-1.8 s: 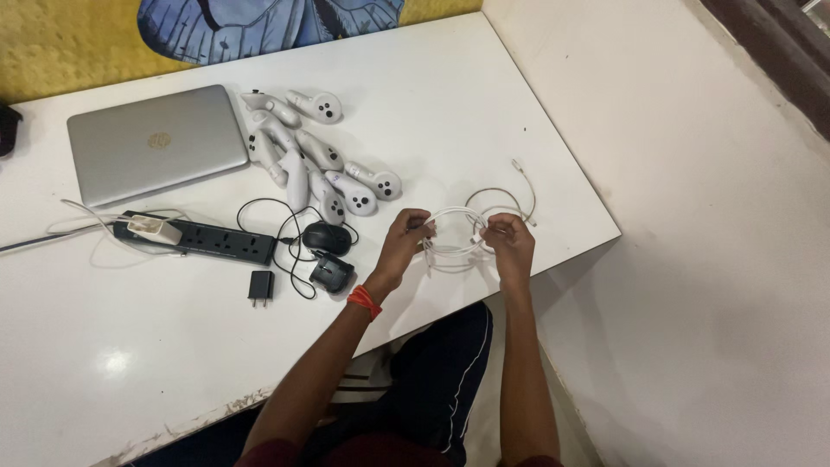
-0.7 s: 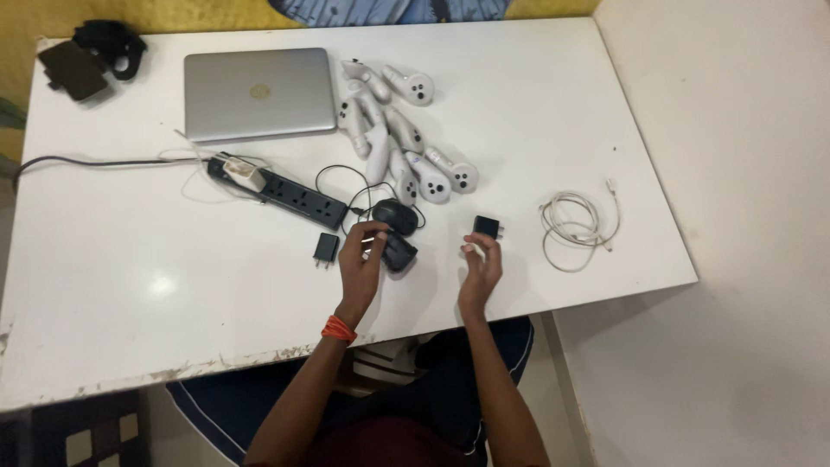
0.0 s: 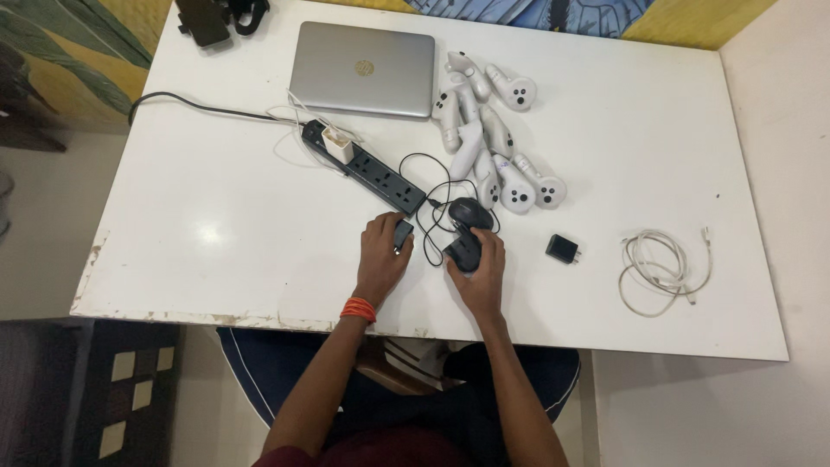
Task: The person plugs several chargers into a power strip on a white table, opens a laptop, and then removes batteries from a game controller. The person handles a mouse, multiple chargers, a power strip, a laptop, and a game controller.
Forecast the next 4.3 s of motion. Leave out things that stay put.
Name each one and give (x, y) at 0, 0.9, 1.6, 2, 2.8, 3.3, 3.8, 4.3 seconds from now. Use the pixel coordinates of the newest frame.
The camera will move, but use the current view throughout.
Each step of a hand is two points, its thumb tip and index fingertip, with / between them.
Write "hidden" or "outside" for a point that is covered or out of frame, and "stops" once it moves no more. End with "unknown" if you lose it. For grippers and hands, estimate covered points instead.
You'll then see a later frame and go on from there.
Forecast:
small black USB charger: (402, 233) (401, 232) (382, 224) (375, 224) (372, 224) (376, 222) (389, 232) (426, 242)
black cube travel adapter: (464, 249) (481, 243) (476, 238) (476, 238) (476, 238) (476, 238) (483, 240) (482, 250)
left hand: (411, 238)/(403, 216) (411, 237)/(400, 214) (392, 228)/(377, 209) (387, 224)/(373, 209) (382, 221)/(372, 207) (386, 222)/(373, 206) (397, 232)/(393, 215) (434, 244)/(432, 228)
right hand: (447, 259)/(473, 229) (453, 254)/(469, 234) (398, 214)/(421, 184) (389, 226)/(414, 205) (385, 223)/(416, 216) (404, 226)/(424, 202) (446, 256)/(451, 247) (486, 250)/(522, 237)

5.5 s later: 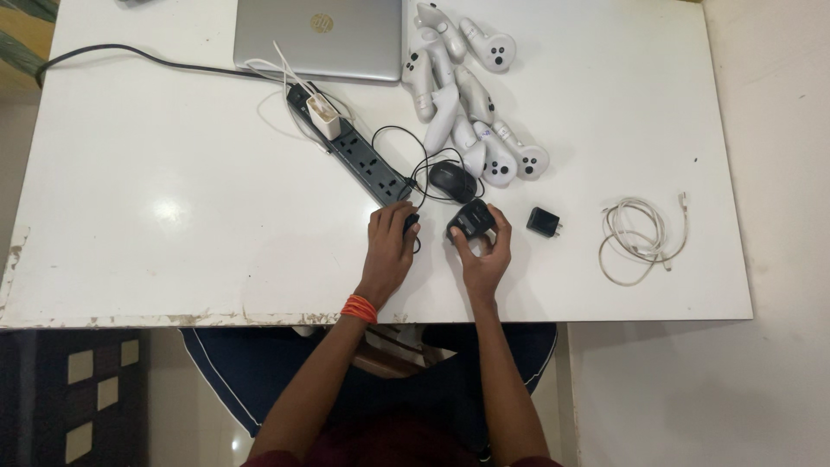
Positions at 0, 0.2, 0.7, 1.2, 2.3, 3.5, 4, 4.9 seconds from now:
small black USB charger: (410, 222) (409, 221) (363, 205) (336, 201) stops
black cube travel adapter: (472, 221) (467, 222) (466, 219) (428, 181) (357, 121) (345, 129) stops
left hand: (416, 226)/(415, 210) (416, 226)/(414, 210) (371, 208)/(360, 190) (349, 203)/(319, 181) (349, 197)/(323, 177) stops
right hand: (454, 231)/(487, 207) (448, 232)/(485, 208) (445, 228)/(484, 205) (414, 188)/(443, 162) (345, 144)/(380, 109) (377, 154)/(381, 128) (374, 156)/(374, 127) (398, 175)/(398, 158)

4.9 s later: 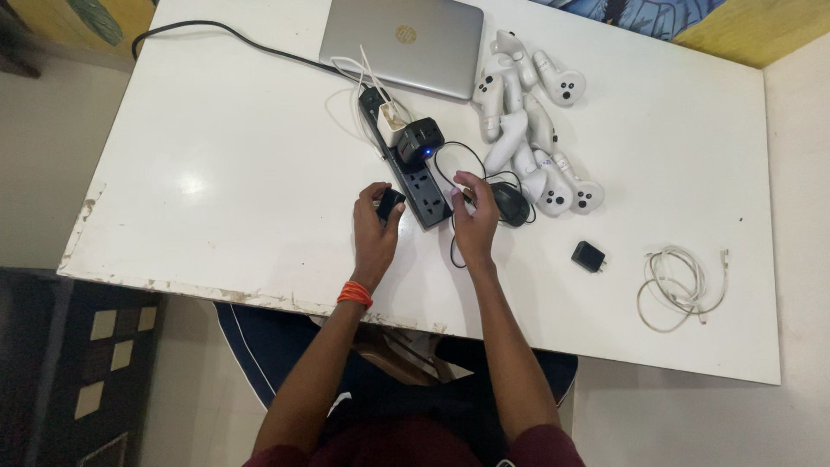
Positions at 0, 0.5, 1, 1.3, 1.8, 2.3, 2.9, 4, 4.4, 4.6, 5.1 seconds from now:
small black USB charger: (389, 204) (388, 206) (396, 232) (437, 248) (455, 255) (452, 248) (405, 239) (417, 242) (427, 244) stops
black power strip: (405, 158) (405, 158) (405, 158) (405, 158) (405, 158) (405, 158) (403, 163) (387, 160) stops
left hand: (403, 205)/(385, 185) (401, 214)/(385, 191) (403, 235)/(402, 221) (440, 250)/(448, 240) (462, 258)/(467, 246) (460, 251)/(461, 239) (407, 240)/(411, 230) (422, 244)/(422, 231) (434, 246)/(434, 234) stops
right hand: (455, 191)/(459, 174) (457, 234)/(463, 218) (459, 239)/(466, 225) (477, 244)/(482, 233) (486, 248)/(488, 240) (484, 247)/(486, 239) (430, 241)/(458, 215) (445, 232)/(452, 213) (461, 237)/(462, 230) (450, 239)/(464, 226) (511, 239)/(511, 238)

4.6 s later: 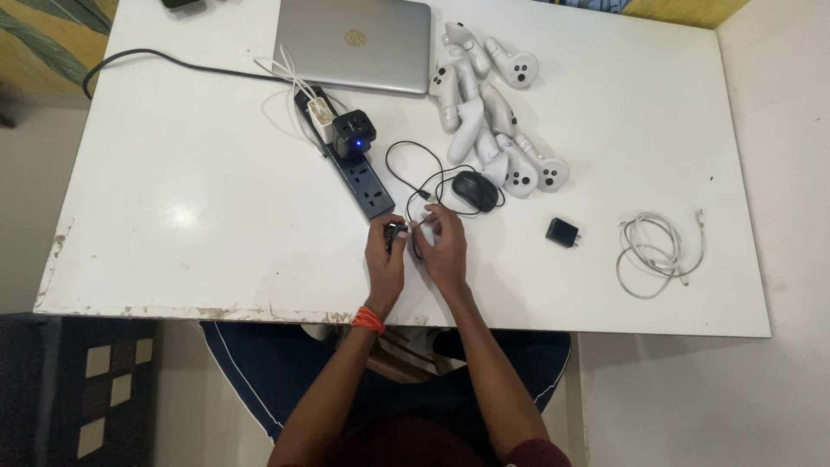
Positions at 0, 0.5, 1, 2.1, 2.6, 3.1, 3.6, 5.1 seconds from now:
small black USB charger: (394, 232) (390, 232) (393, 233) (412, 232) stops
left hand: (400, 232)/(399, 221) (396, 230)/(397, 220) (398, 230)/(398, 220) (428, 241)/(412, 213) (428, 246)/(418, 215) stops
right hand: (416, 224)/(428, 210) (477, 218)/(478, 217) (457, 230)/(457, 224) (448, 218)/(444, 215) (443, 224)/(443, 220) (441, 224)/(441, 219) (439, 224)/(436, 218) (433, 224)/(439, 231)

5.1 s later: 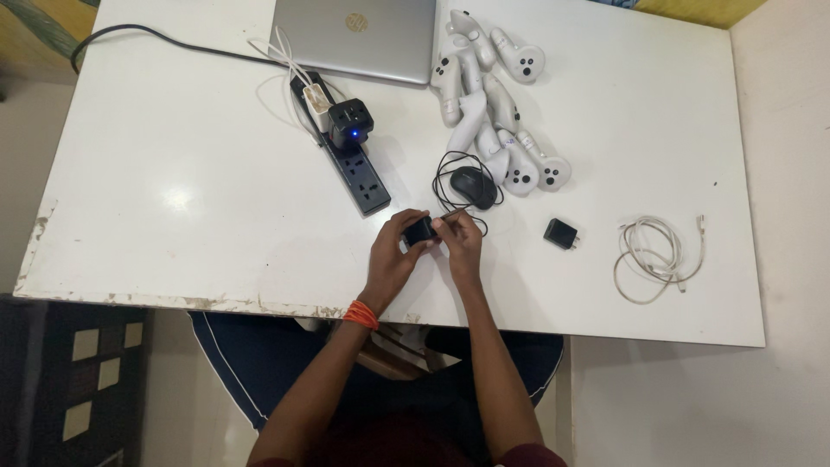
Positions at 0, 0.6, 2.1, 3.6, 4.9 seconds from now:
small black USB charger: (418, 232) (420, 233) (411, 228) (350, 156) (349, 154)
left hand: (432, 244)/(417, 210) (433, 248)/(420, 213) (422, 238)/(404, 210) (339, 196)/(337, 182) (356, 204)/(351, 193)
right hand: (435, 220)/(440, 227) (440, 223)/(444, 232) (412, 228)/(417, 208) (344, 164)/(361, 155) (477, 209)/(486, 188)

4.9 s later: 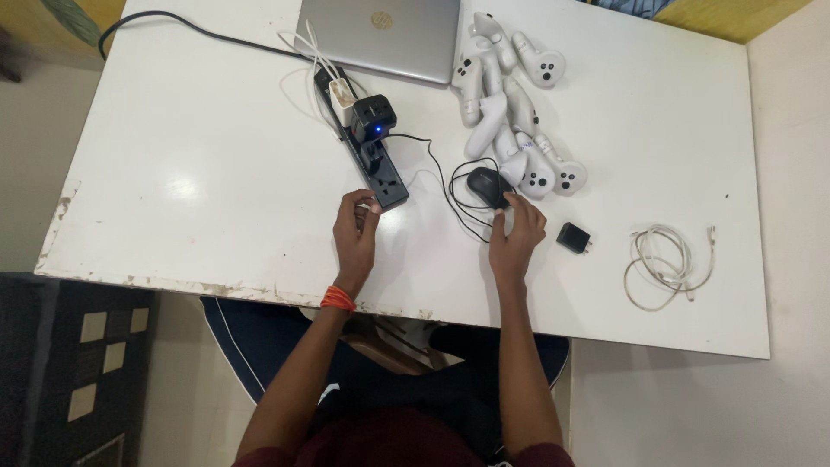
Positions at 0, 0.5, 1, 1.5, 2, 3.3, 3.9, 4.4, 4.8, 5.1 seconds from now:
black wired mouse: (490, 187) (467, 194) (485, 211) (487, 210) (499, 201) (492, 229) stops
left hand: (378, 206)/(373, 195) (379, 207)/(375, 198) (380, 209)/(375, 201) (379, 208)/(376, 201) (379, 209)/(376, 201) (382, 210)/(381, 204) (384, 211)/(382, 204) (402, 221)/(398, 210) (406, 223)/(402, 213) (409, 225)/(404, 212)
right hand: (496, 214)/(505, 194) (463, 216)/(480, 184) (499, 209)/(498, 204) (508, 211)/(501, 200) (509, 228)/(505, 186) (493, 217)/(494, 201) (465, 229)/(498, 201) (471, 233)/(491, 205) stops

